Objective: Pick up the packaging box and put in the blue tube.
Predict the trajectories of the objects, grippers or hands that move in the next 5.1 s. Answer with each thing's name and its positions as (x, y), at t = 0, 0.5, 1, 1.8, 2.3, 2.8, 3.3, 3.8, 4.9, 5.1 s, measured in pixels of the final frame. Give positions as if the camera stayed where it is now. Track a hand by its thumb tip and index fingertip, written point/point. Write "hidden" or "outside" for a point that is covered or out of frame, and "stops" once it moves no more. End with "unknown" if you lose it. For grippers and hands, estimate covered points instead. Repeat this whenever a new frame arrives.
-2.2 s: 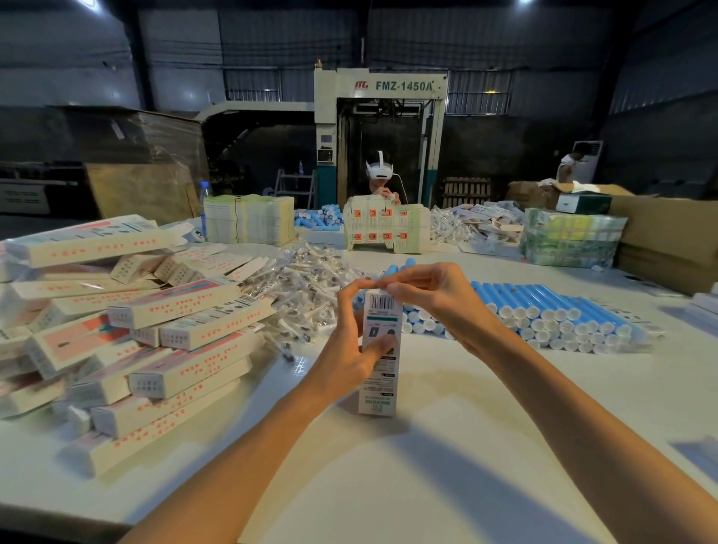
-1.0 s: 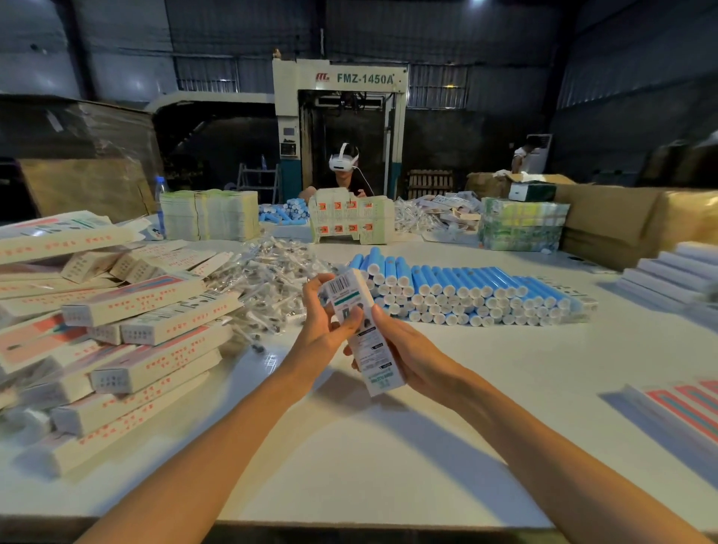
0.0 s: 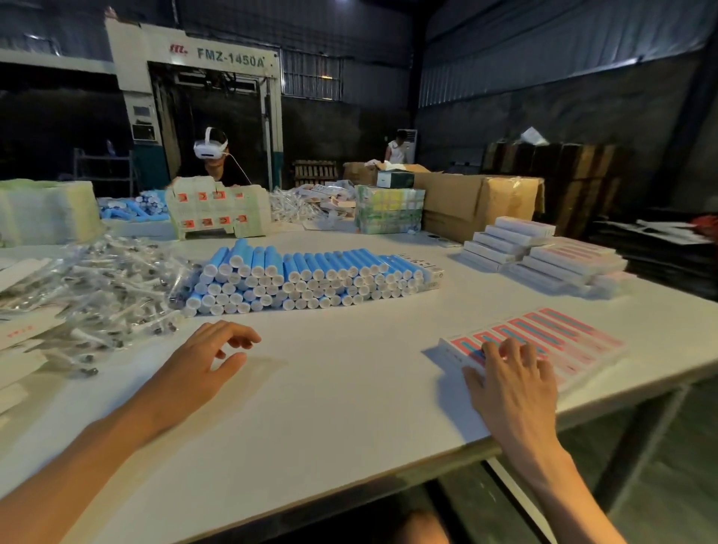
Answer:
white printed packaging box: (482, 366) (430, 338) stops
white printed packaging box: outside outside outside (64, 298) (177, 322) (193, 323) (205, 326) (202, 326) (141, 321) (183, 323)
blue tube: hidden hidden hidden hidden (233, 250) (254, 225) (242, 207) (206, 228) hidden hidden
wrapped toothbrush head: hidden hidden hidden hidden hidden hidden hidden hidden (193, 254) (221, 196)
left hand: (241, 354)/(257, 345) (232, 353)/(248, 350) (14, 315)/outside (108, 314)/(65, 269) (185, 302)/(185, 296) (211, 312)/(200, 298) (226, 314)/(216, 294) (222, 308)/(214, 292) (151, 302)/(147, 292) (200, 305)/(188, 292)
right hand: (469, 371)/(491, 359) (364, 319)/(373, 316) (273, 327)/(265, 330) (270, 301)/(258, 300) (228, 248)/(244, 244) (253, 215)/(251, 235) (231, 204)/(251, 183) (197, 248)/(204, 202) (195, 262)/(192, 258) (215, 195)/(228, 175)

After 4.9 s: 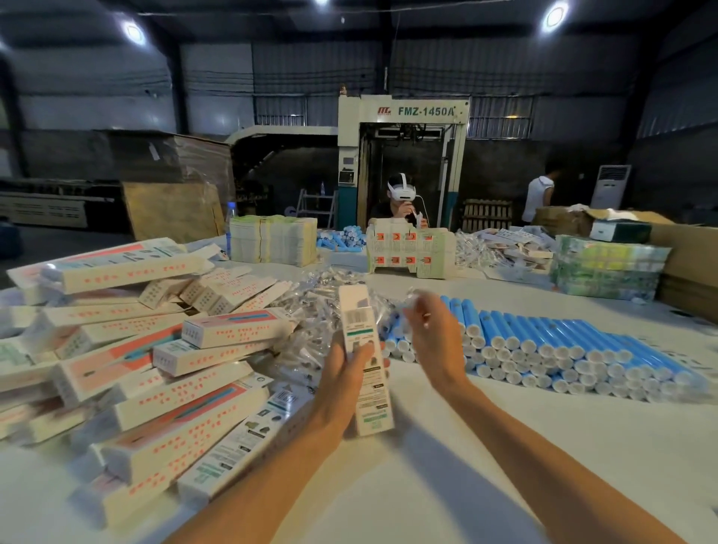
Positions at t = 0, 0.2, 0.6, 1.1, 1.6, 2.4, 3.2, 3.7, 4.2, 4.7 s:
white printed packaging box: (366, 366) (404, 380) (413, 386) (412, 386) (414, 394) (413, 391) (413, 395) stops
wrapped toothbrush head: (408, 303) (460, 255) (427, 287) hidden hidden hidden hidden hidden hidden hidden
left hand: (373, 347)/(367, 334) (419, 364)/(403, 343) (427, 373)/(416, 348) (422, 369)/(398, 316) (426, 372)/(409, 323) (430, 370)/(410, 315) (430, 378)/(405, 317) (429, 367)/(409, 323) (409, 330)/(408, 324) (409, 328)/(409, 318)
right hand: (408, 311)/(406, 307) (454, 254)/(470, 235) (414, 299)/(423, 283) (428, 351)/(433, 318) (431, 338)/(427, 327) (428, 318)/(424, 320) (424, 326)/(420, 325) (428, 323)/(423, 322) (423, 328)/(425, 326) (423, 336)/(418, 325)

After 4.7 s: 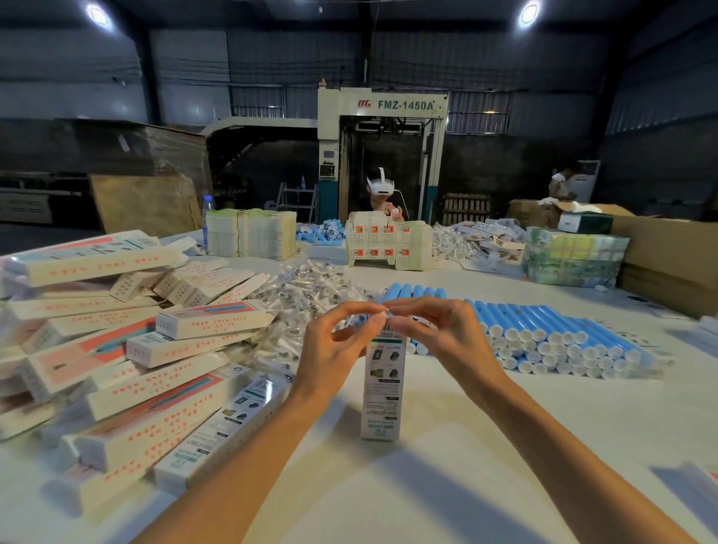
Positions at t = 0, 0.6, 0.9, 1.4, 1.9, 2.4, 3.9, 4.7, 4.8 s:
white printed packaging box: (384, 379) (385, 380) (386, 381) (384, 382) (383, 382) (385, 381) outside (709, 506) (709, 506)
white printed packaging box: (222, 432) (222, 432) (222, 432) (222, 432) (222, 432) (222, 432) (222, 432) (222, 432) (206, 444)
left hand: (379, 314)/(380, 304) (382, 320)/(384, 312) (389, 320)/(389, 315) (384, 324)/(386, 317) (386, 322)/(388, 316) (386, 319)/(385, 311) (410, 396)/(429, 406) (309, 374)/(295, 353) (279, 386)/(250, 367)
right hand: (393, 321)/(389, 311) (394, 311)/(391, 308) (406, 316)/(398, 309) (399, 316)/(396, 309) (408, 322)/(396, 313) (408, 326)/(396, 313) (713, 523)/outside (447, 397)/(437, 396) (449, 399)/(437, 397)

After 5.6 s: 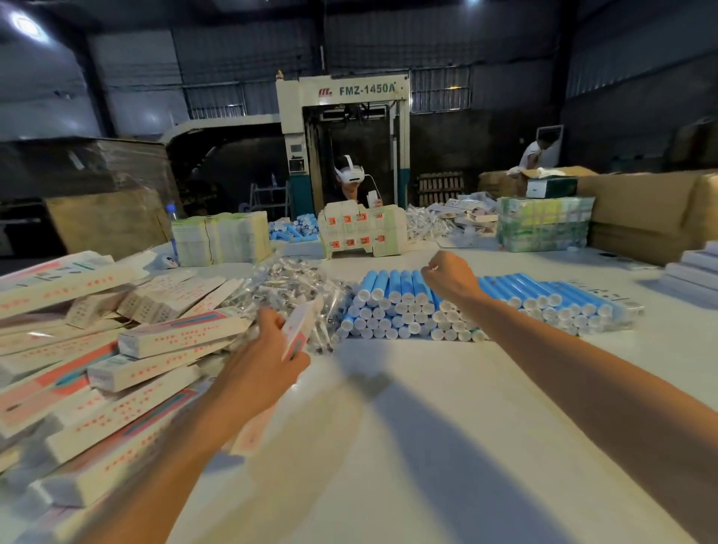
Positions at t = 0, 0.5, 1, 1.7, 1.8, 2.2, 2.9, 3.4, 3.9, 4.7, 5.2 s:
white printed packaging box: (275, 379) (299, 348) (319, 346) (338, 365) (332, 361) (284, 349) (267, 346) (360, 355) (423, 360) (414, 352) (415, 360)
blue tube: hidden (419, 283) (428, 262) (368, 250) (361, 250) hidden hidden hidden hidden hidden hidden
wrapped toothbrush head: hidden hidden hidden hidden hidden hidden (330, 343) (443, 291) (409, 259) hidden hidden
left hand: (306, 346)/(283, 330) (349, 330)/(319, 309) (313, 317)/(328, 316) (349, 322)/(338, 313) (345, 320)/(336, 306) (297, 309)/(289, 294) (267, 322)/(270, 314) (357, 326)/(350, 307) (414, 331)/(408, 314) (399, 324)/(386, 287) (403, 324)/(395, 291)
right hand: (430, 271)/(436, 278) (417, 281)/(421, 277) (425, 243)/(417, 261) (362, 242)/(382, 202) (354, 249)/(365, 199) (331, 287)/(328, 265) (342, 349)/(342, 327) (442, 289)/(440, 260) (404, 265)/(407, 233) (406, 320)/(405, 290) (419, 275)/(417, 257)

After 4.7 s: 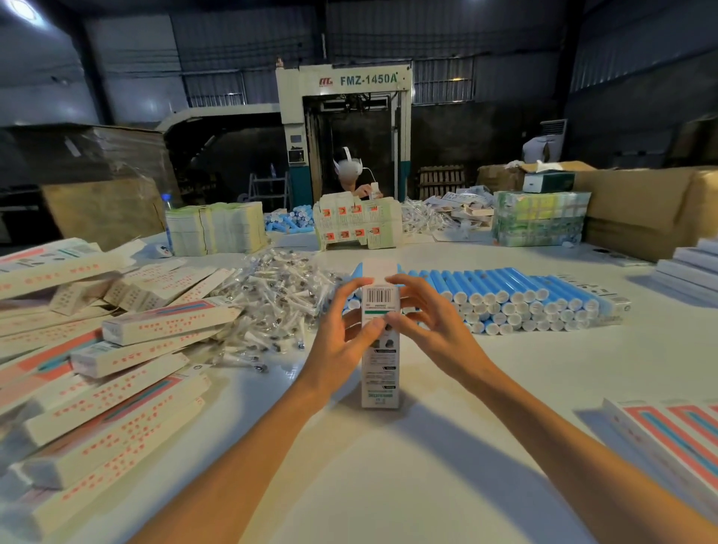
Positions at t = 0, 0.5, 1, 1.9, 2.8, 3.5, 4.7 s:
white printed packaging box: (380, 342) (383, 347) (378, 347) (380, 347) (381, 348) (446, 331) outside
left hand: (381, 316)/(369, 279) (385, 316)/(378, 282) (384, 315)/(369, 279) (387, 326)/(370, 291) (385, 323)/(375, 287) (404, 341)/(384, 299) (431, 410)/(447, 405)
right hand: (389, 312)/(389, 282) (401, 267)/(401, 249) (388, 275)/(384, 275) (389, 285)/(384, 283) (391, 301)/(381, 285) (436, 308)/(426, 310) outside

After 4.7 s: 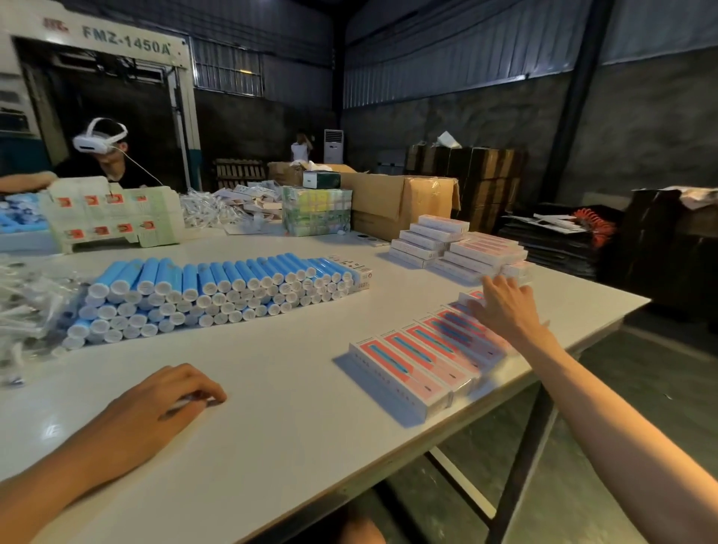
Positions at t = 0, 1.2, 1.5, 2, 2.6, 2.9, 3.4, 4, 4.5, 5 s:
white printed packaging box: hidden outside outside (42, 340) (22, 350) (33, 348) (68, 359) (69, 356) outside outside
blue tube: hidden hidden hidden hidden (170, 274) (174, 247) (131, 195) (107, 245) hidden hidden
left hand: (205, 398)/(223, 388) outside outside (85, 312)/(72, 314) (69, 326)/(69, 309) (78, 328)/(80, 314) (113, 340)/(116, 324) (115, 333)/(113, 320) outside outside
right hand: (470, 299)/(487, 286) (152, 336)/(145, 353) (143, 338)/(138, 354) (173, 297)/(165, 300) (163, 269)/(177, 266) (170, 253)/(185, 248) (130, 177)/(138, 170) (92, 258)/(94, 207) (74, 317)/(63, 314) (19, 366)/(22, 356)

